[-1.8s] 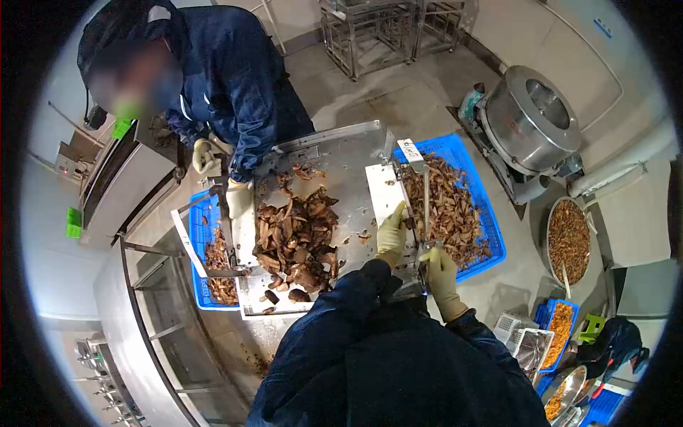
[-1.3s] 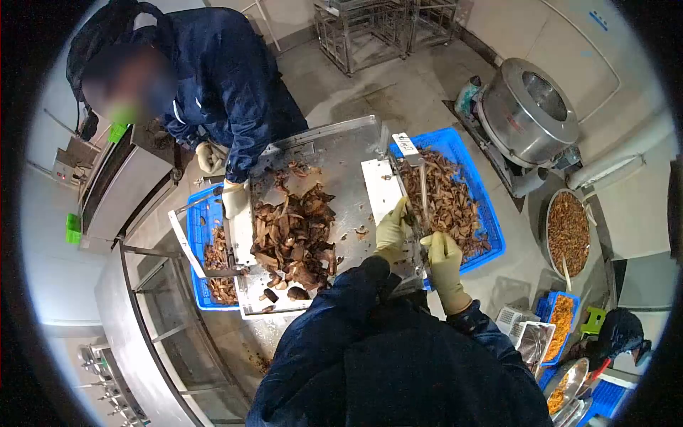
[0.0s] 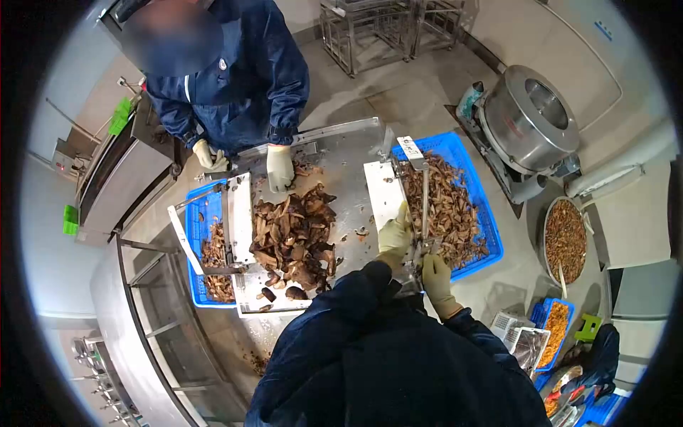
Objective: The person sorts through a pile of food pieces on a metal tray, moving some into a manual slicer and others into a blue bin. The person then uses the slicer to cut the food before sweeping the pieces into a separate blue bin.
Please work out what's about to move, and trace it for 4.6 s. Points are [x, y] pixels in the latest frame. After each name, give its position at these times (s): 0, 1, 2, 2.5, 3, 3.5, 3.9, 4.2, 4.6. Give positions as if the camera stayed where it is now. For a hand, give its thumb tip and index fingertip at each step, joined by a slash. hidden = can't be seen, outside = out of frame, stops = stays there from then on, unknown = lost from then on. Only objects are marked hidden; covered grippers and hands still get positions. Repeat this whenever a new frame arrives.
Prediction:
left hand: [406, 228]/[403, 201] [388, 218]/[391, 195] [401, 228]/[402, 202] [404, 226]/[400, 204] stops

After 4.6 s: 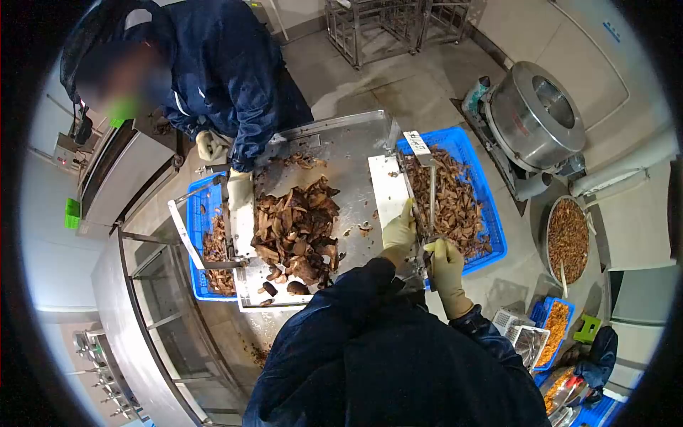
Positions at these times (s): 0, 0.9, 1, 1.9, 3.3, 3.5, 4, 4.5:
left hand: [412, 224]/[410, 199] [392, 201]/[404, 178] [362, 203]/[372, 183] [407, 215]/[404, 210] stops
right hand: [439, 242]/[428, 250] [431, 254]/[425, 262] [431, 254]/[425, 261] [447, 240]/[436, 239] [445, 233]/[433, 245] [435, 250]/[425, 261] [440, 247]/[430, 255] [448, 231]/[436, 238]

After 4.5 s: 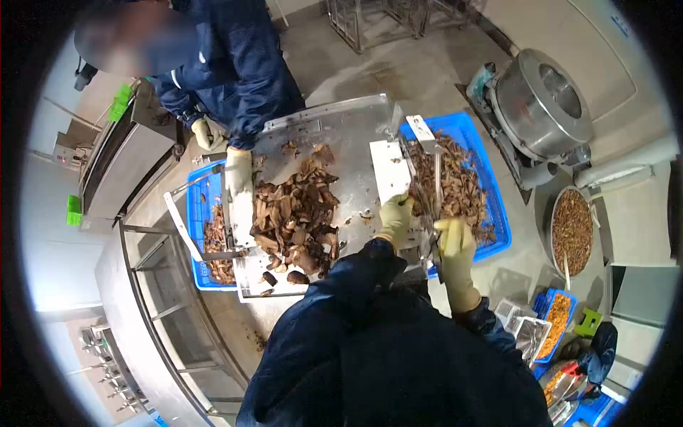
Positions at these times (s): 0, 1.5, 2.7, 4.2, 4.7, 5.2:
left hand: [412, 200]/[406, 201] [413, 200]/[410, 197] [411, 199]/[407, 194] [410, 206]/[409, 184] [407, 208]/[406, 185] [412, 209]/[400, 185]
right hand: [453, 223]/[440, 230] [440, 241]/[432, 241] [439, 239]/[431, 245] [438, 240]/[431, 249] [438, 238]/[432, 246] [439, 238]/[432, 243]

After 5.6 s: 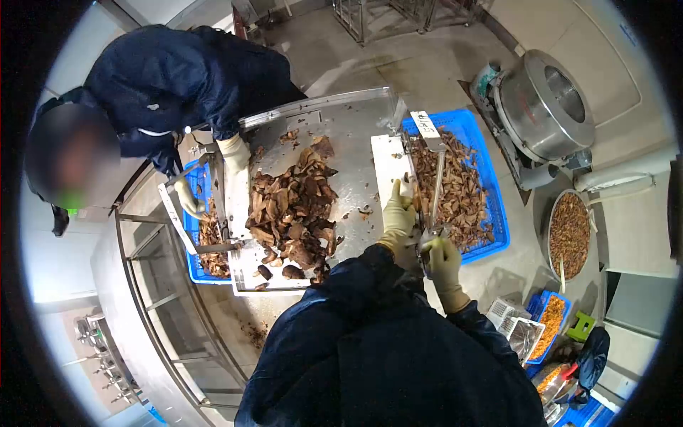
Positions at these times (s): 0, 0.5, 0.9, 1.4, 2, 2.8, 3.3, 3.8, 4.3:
metal slicer blade lever with handle: [420, 217] [422, 217] [423, 218] [425, 199] [424, 195] [445, 195] [426, 190] stops
left hand: [408, 207]/[397, 181] [412, 208]/[406, 185] [414, 207]/[404, 180] [412, 182]/[414, 169] [392, 165]/[387, 146] [414, 227]/[420, 210] [413, 216]/[421, 202] [414, 200]/[415, 193] [409, 206]/[408, 196]
right hand: [435, 240]/[429, 248] [440, 235]/[434, 244] [431, 245]/[427, 250] [434, 245]/[432, 248] [434, 250]/[431, 251] [454, 250]/[452, 243] [444, 182]/[443, 172] [434, 186]/[432, 172] [447, 177]/[446, 164]

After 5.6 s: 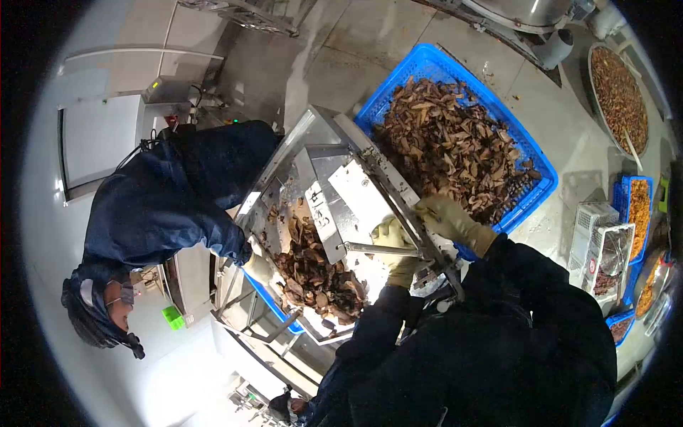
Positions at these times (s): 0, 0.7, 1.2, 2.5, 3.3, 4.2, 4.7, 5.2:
metal slicer blade lever with handle: [404, 218] [404, 218] [404, 218] [404, 218] [404, 218] [408, 260] [403, 264] [398, 273]
brown mushroom cap piece: hidden hidden hidden hidden hidden [356, 254] [325, 235] [325, 235]
left hand: [410, 231]/[400, 219] [408, 226]/[396, 214] [407, 230]/[398, 219] [403, 228]/[399, 219] [298, 314]/[281, 310] [367, 257]/[349, 235] [375, 208]/[363, 184] [375, 240]/[365, 222]
right hand: [427, 218]/[419, 209] [442, 236]/[438, 224] [428, 187]/[420, 180] [498, 182]/[490, 169] [490, 233]/[491, 209] [435, 328]/[437, 307] [409, 315]/[406, 304] [399, 322]/[396, 305]

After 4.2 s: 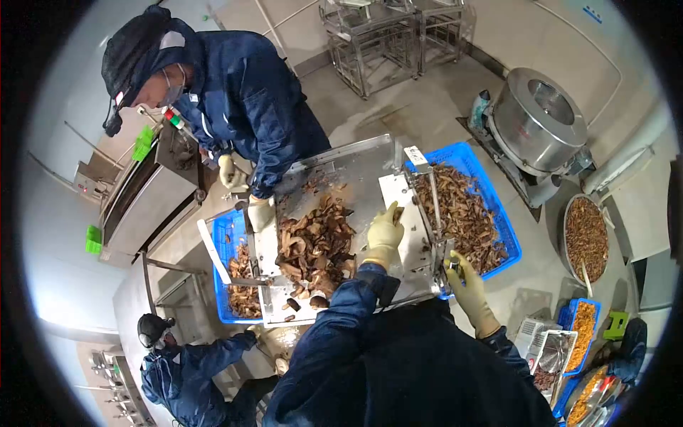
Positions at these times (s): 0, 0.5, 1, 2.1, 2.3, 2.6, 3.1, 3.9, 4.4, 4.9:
brown mushroom cap piece: [397, 213] [373, 198] [373, 198] [378, 201] [379, 202] [383, 203] [389, 209] [417, 224] stops
left hand: [399, 224]/[395, 202] [407, 206]/[410, 185] [399, 226]/[396, 212] [386, 205]/[382, 189] [382, 208]/[379, 195] [381, 207]/[377, 200] [391, 207]/[381, 195] [416, 228]/[412, 210] [415, 222]/[407, 201] [415, 223]/[407, 201]
right hand: [450, 271]/[455, 252] [449, 232]/[447, 226] [449, 224]/[444, 220] [443, 236]/[446, 227] [443, 243]/[444, 240] [442, 246]/[444, 239] [442, 248]/[443, 241] [448, 223]/[438, 235] [448, 220]/[437, 232] [445, 234]/[440, 245]

